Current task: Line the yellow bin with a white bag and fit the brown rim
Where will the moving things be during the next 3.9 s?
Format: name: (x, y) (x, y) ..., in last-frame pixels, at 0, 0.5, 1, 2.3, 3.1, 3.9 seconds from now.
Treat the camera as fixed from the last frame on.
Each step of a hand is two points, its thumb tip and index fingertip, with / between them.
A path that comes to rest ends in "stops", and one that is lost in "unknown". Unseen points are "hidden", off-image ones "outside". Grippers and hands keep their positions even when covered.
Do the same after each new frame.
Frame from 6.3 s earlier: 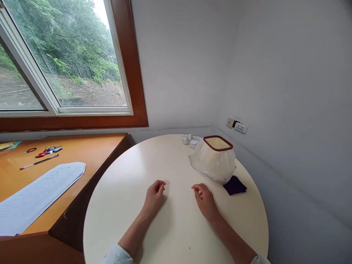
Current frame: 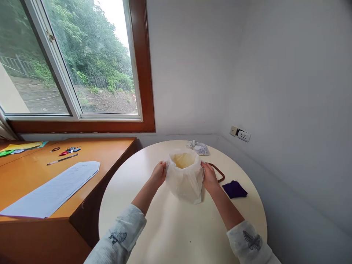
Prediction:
white plastic bag: (184, 177) (185, 157) (183, 155) (153, 142) (167, 175) (138, 184)
left hand: (167, 160)/(169, 160) (154, 147)/(151, 148) (141, 148)/(141, 148) (126, 127)/(124, 127) unknown
right hand: (202, 162)/(201, 163) (221, 151)/(221, 152) (231, 151)/(231, 150) (200, 154)/(193, 150) (182, 153)/(173, 148) (206, 177)/(206, 173)

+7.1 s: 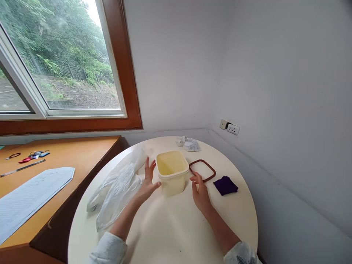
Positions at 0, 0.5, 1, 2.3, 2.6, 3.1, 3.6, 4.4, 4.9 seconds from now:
yellow bin: (173, 172) (167, 174) (165, 170) (161, 168) stops
white plastic bag with scraps: (189, 144) (189, 144) (183, 139) (191, 138) (196, 166) (162, 206) (157, 211) (156, 214) (160, 213)
right hand: (194, 183)/(192, 174) (185, 183)/(180, 175) (186, 145)/(184, 139) (193, 131)/(195, 130) (203, 159)/(203, 156) (176, 204)/(176, 196) (171, 200)/(169, 201) (178, 195)/(178, 200) (180, 194)/(181, 199)

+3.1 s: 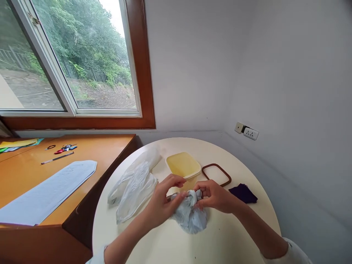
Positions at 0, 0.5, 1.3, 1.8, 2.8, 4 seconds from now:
white plastic bag with scraps: (190, 210) (187, 216) (186, 216) (188, 217) (191, 214) (190, 209)
left hand: (185, 193)/(187, 187) (182, 211)/(188, 196) (176, 215)/(179, 209) (180, 221)/(180, 213) (183, 222)/(186, 219) (186, 225)/(188, 214)
right hand: (196, 208)/(195, 200) (190, 203)/(188, 204) (197, 199)/(196, 204) (198, 198)/(199, 203) (199, 191)/(198, 194) (195, 211)/(199, 211)

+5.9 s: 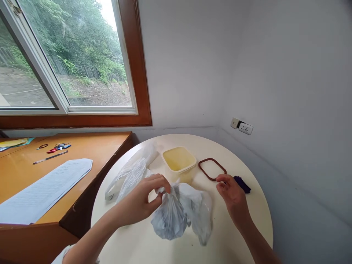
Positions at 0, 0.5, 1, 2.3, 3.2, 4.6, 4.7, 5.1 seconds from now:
white plastic bag with scraps: (179, 211) (183, 213) (178, 160) (184, 151) (177, 136) (171, 132) (173, 132) (192, 174)
left hand: (161, 195)/(168, 197) (174, 185)/(187, 189) (181, 120)/(186, 121) (183, 145)/(183, 136) (183, 143)/(183, 144) (127, 100)/(123, 104) (131, 102)/(129, 105) (156, 133)/(162, 135)
right hand: (219, 184)/(218, 180) (192, 202)/(190, 198) (209, 125)/(205, 125) (199, 134)/(190, 135) (184, 129)/(181, 129) (210, 117)/(212, 117) (207, 118)/(211, 120) (197, 116)/(195, 116)

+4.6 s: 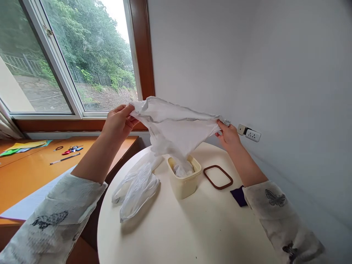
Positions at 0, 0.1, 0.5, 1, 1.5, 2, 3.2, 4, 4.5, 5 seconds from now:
white plastic bag with scraps: (177, 136) (179, 136) (198, 180) (179, 187) (180, 186) (185, 178) (188, 190) (185, 177) (195, 176) (189, 177)
left hand: (136, 105)/(132, 109) (140, 107)/(138, 110) (163, 137)/(169, 139) (180, 138)/(179, 138) (173, 146)/(179, 133) (159, 149)/(164, 141) (178, 166)/(176, 170) (161, 154)/(162, 158) (156, 162)/(158, 161) (154, 164)/(151, 162)
right hand: (216, 121)/(219, 122) (214, 122)/(217, 125) (204, 121)/(202, 120) (184, 131)/(186, 128) (185, 147)/(187, 151) (208, 138)/(204, 140) (197, 177)/(208, 183) (224, 149)/(219, 153) (228, 146)/(221, 150) unknown

